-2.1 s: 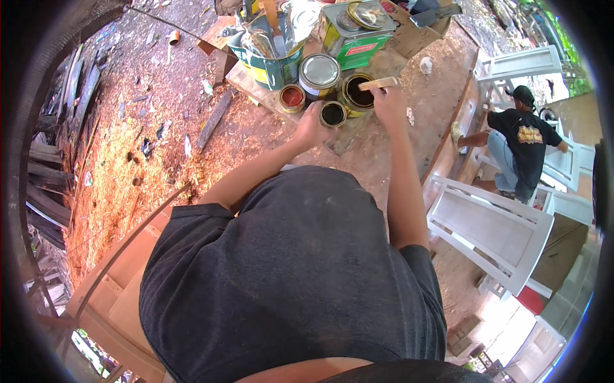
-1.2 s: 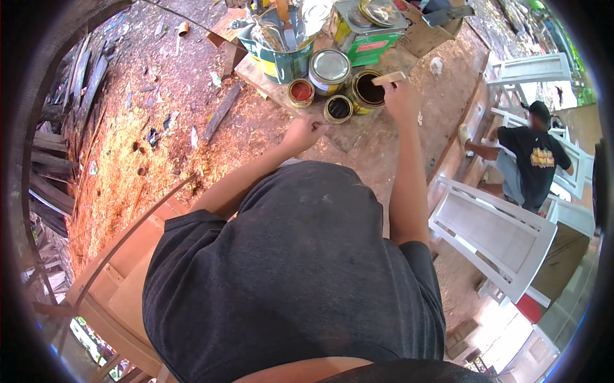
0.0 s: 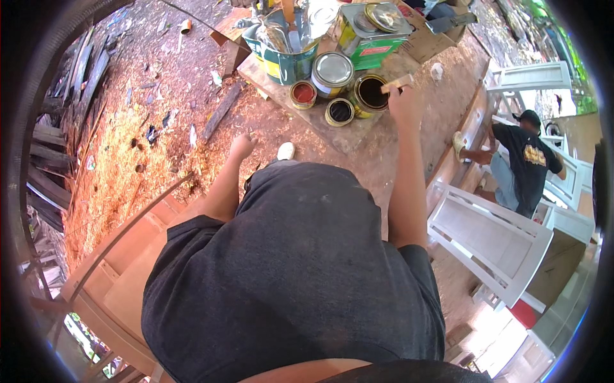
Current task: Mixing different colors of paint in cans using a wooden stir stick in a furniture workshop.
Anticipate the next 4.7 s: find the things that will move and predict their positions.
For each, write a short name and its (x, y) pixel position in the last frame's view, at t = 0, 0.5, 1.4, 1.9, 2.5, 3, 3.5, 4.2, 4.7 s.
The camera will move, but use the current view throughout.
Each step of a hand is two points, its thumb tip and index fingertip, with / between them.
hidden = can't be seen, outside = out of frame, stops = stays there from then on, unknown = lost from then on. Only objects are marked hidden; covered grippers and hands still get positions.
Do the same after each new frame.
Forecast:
wooden stir stick: (395, 84) (389, 80) (395, 86) (397, 84) (389, 89) (395, 92) (422, 100) (452, 103) (460, 102)
left hand: (257, 137)/(249, 141) (247, 129)/(240, 134) (250, 136)/(243, 140) (253, 137)/(246, 143) (252, 140)/(245, 146) (251, 140)/(244, 146) (253, 141)/(246, 147) stops
right hand: (387, 84)/(394, 88) (383, 83)/(390, 87) (387, 86)/(394, 90) (389, 86)/(394, 89) (385, 88)/(391, 92) (391, 88)/(396, 93) (440, 103)/(435, 112) (473, 114)/(466, 120) (484, 115)/(477, 119)

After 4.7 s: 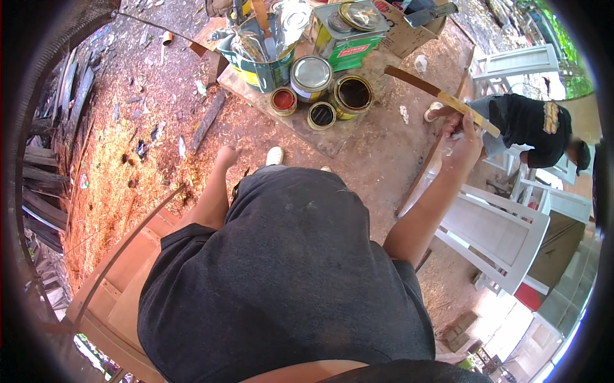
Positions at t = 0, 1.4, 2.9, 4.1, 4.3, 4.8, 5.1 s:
wooden stir stick: (444, 97) (364, 86) (380, 89) (375, 93) (379, 89) (375, 93) (416, 90)
right hand: (469, 109)/(462, 112) (363, 87)/(368, 89) (373, 89)/(378, 93) (371, 90)/(375, 93) (371, 88)/(376, 90) (378, 89)/(377, 94) (433, 90)/(426, 91)

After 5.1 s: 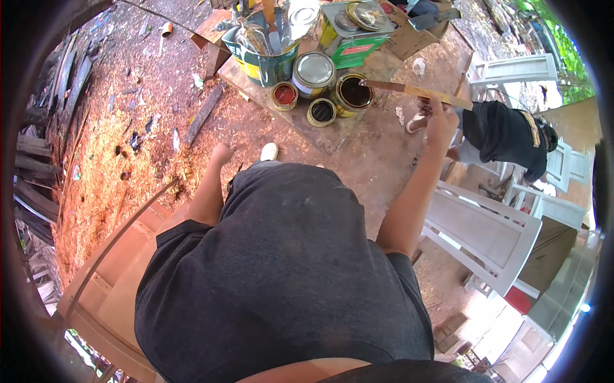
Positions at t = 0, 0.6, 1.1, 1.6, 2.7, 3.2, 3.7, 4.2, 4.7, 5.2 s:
wooden stir stick: (416, 91) (454, 96) (418, 91) (362, 80) (367, 82) (376, 93) (423, 97) (447, 97) (464, 101) (408, 102)
right hand: (433, 92)/(427, 93) (476, 108)/(469, 104) (429, 92)/(424, 91) (361, 84)/(365, 86) (367, 85)/(369, 89) (376, 92)/(377, 97) (442, 102)/(436, 107) (470, 109)/(462, 111) (488, 120)/(480, 118) (423, 104)/(417, 108)

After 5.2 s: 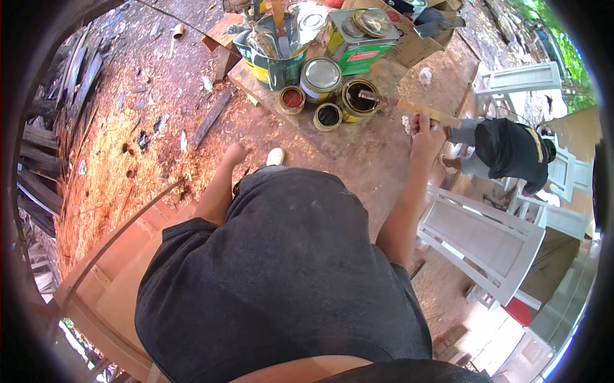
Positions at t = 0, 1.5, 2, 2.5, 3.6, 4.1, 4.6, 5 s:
wooden stir stick: (411, 107) (413, 118) (375, 94) (368, 93) (377, 88) (369, 90) (396, 84) (391, 101)
left hand: (252, 147)/(242, 150) (250, 147)/(240, 151) (250, 145)/(241, 149) (246, 149)/(238, 154) (245, 145)/(236, 149) (242, 155)/(234, 156) stops
right hand: (425, 109)/(419, 113) (430, 126)/(423, 126) (370, 94)/(374, 94) (369, 97)/(369, 100) (374, 90)/(376, 94) (368, 91)/(374, 97) (418, 81)/(413, 92) (396, 100)/(399, 104)

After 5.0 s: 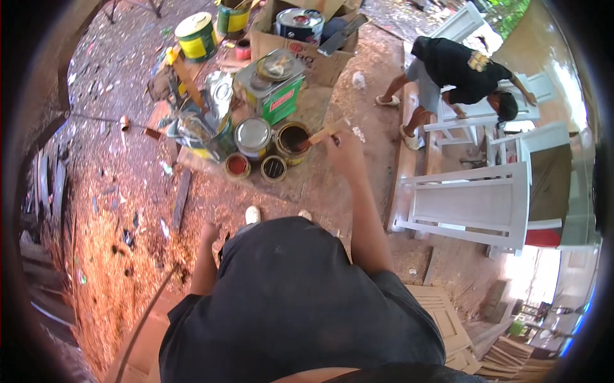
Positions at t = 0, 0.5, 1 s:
wooden stir stick: (323, 133) (342, 147) (347, 156)
left hand: (220, 223)/(217, 225) (222, 207)/(216, 212) (212, 200)/(206, 202)
right hand: (326, 130)/(332, 132) (352, 148)/(349, 150) (363, 160)/(357, 163)

